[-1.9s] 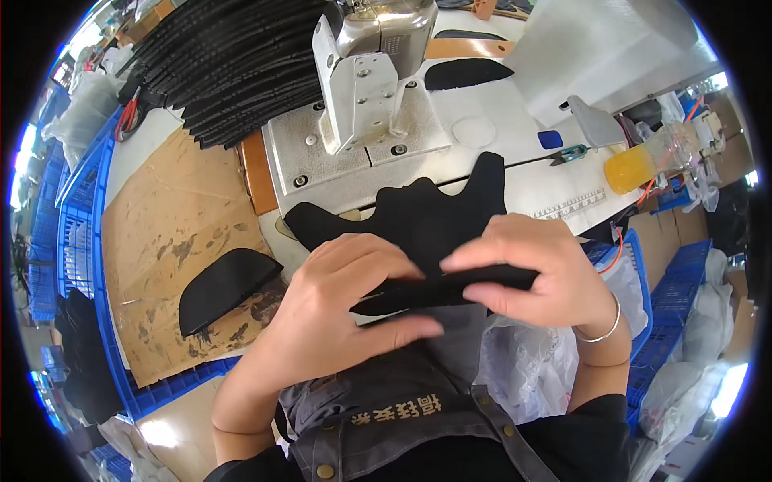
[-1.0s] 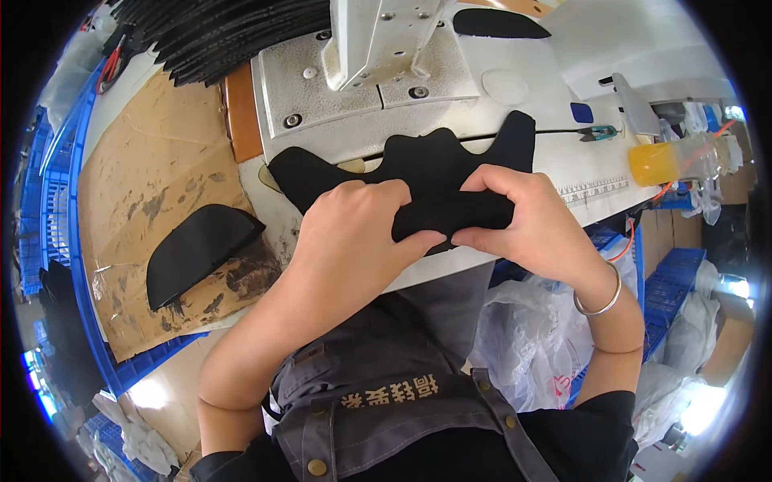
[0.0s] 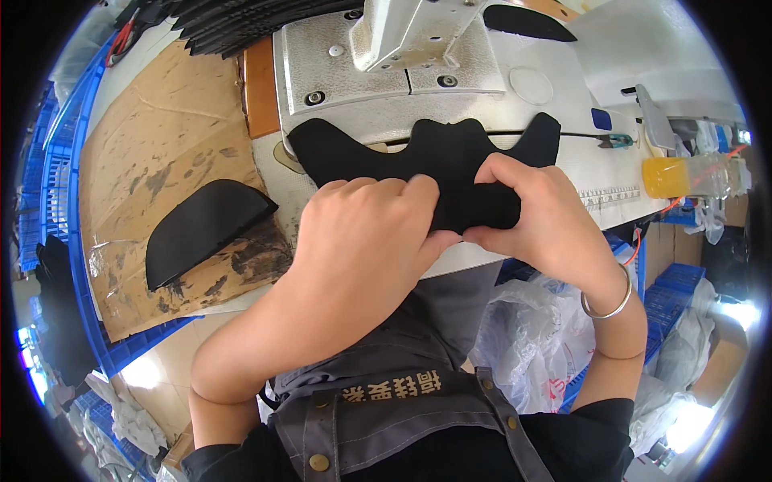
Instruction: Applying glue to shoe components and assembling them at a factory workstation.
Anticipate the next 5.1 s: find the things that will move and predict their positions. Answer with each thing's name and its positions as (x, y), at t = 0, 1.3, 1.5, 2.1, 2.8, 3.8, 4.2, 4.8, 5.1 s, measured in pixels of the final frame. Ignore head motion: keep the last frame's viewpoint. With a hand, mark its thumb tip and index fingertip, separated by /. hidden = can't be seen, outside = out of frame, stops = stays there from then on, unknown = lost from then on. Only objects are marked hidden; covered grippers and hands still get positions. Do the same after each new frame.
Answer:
black half-moon reinforcement piece: (449, 207) (427, 215) (421, 216) (465, 211) (490, 217) (451, 216) stops
black winged shoe upper piece: (444, 163) (435, 176) stops
left hand: (446, 239)/(407, 216) (401, 230)/(379, 205) (385, 230)/(367, 172) (447, 296)/(443, 199) (454, 304)/(480, 202) (451, 301)/(499, 226) (458, 299)/(479, 198) (457, 312)/(426, 206) (436, 316)/(425, 223)
right hand: (476, 232)/(488, 189) (481, 234)/(491, 185) (487, 237)/(497, 190) (508, 204)/(530, 205) (530, 220)/(547, 221) (528, 224)/(545, 212) (468, 282)/(494, 185) (643, 257)/(569, 183) (634, 265)/(544, 197)

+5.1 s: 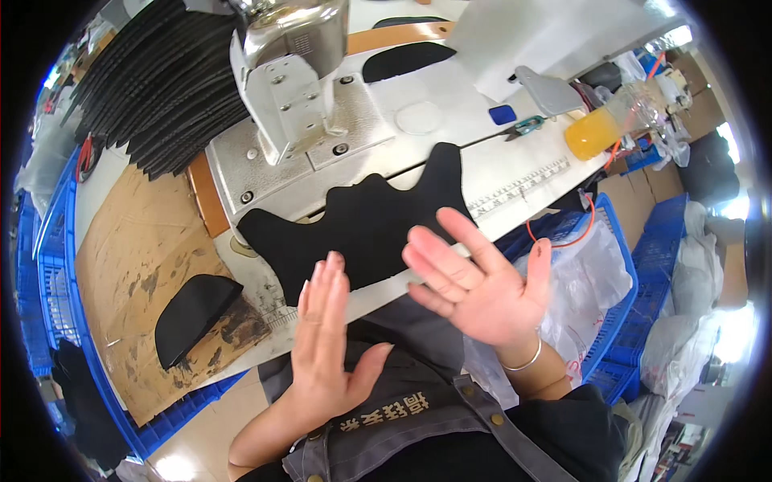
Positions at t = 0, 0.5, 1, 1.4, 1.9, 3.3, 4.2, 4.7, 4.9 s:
black winged shoe upper piece: (364, 227) (364, 227) (364, 227) (364, 227) (364, 227) (382, 243) (53, 219) (163, 15) (185, 26)
left hand: (384, 340)/(338, 270) (255, 358)/(355, 323) (281, 391)/(313, 367) (260, 389)/(284, 368) (253, 392)/(277, 376) (380, 283)/(362, 240) unknown
right hand: (555, 234)/(437, 214) (545, 328)/(416, 433) (324, 257)/(318, 187) (325, 243)/(325, 176) (277, 234)/(279, 154) (431, 276)/(403, 219) unknown

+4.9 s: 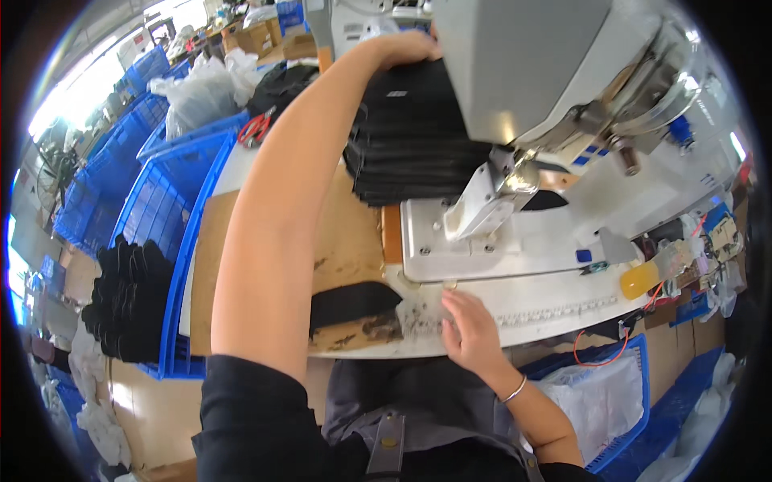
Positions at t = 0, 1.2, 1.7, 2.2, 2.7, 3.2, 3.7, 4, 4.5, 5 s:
stack of black half-moon pieces: (350, 304) (353, 304) (344, 306) (380, 317) (411, 350) (399, 362) (378, 391) (388, 390) (391, 376) (404, 369)
left hand: (438, 55)/(436, 57) (350, 324)/(344, 282) (332, 334)/(311, 276) (338, 335)/(313, 277) (333, 334)/(310, 275) (357, 372)/(332, 346) (383, 378)/(362, 344) (330, 351)/(343, 347) (393, 375)/(368, 369) (388, 369)/(365, 366)
right hand: (447, 321)/(448, 297) (372, 327)/(364, 278) (366, 316)/(354, 282) (421, 331)/(395, 300) (424, 336)/(419, 322) (414, 358)/(415, 329) (408, 382)/(400, 355) (411, 387)/(403, 356) (414, 387)/(425, 343) (419, 375)/(430, 337)

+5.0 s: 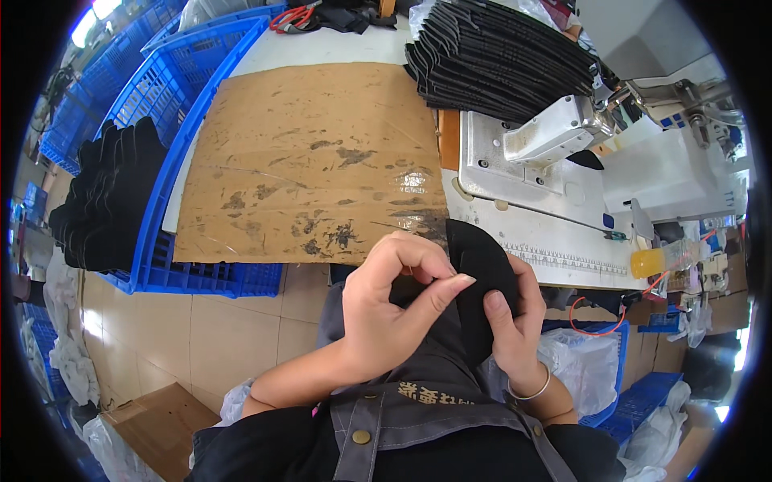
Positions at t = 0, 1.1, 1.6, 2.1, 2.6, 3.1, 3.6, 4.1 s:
stack of black half-moon pieces: (480, 283) (492, 127) outside (471, 43) (465, 63) (453, 60) (473, 26) (473, 26)
tall stack of black shoe uppers: (497, 63) (497, 63) (497, 63) (497, 63) (497, 63) (497, 63) (503, 69) (507, 82)
left hand: (461, 281)/(439, 273) (363, 31)/(359, 58) (395, 37)/(397, 30) (431, 37)/(438, 25) (423, 20)/outside (387, 34)/(382, 34) (420, 66)/(435, 89) (458, 64)/(461, 119)
right hand: (485, 295)/(493, 252) (504, 138)/(488, 117) outside (479, 48)/(485, 56) (444, 44)/(453, 46) (454, 54)/(454, 60) (465, 7)/(488, 19) (500, 76)/(539, 58)

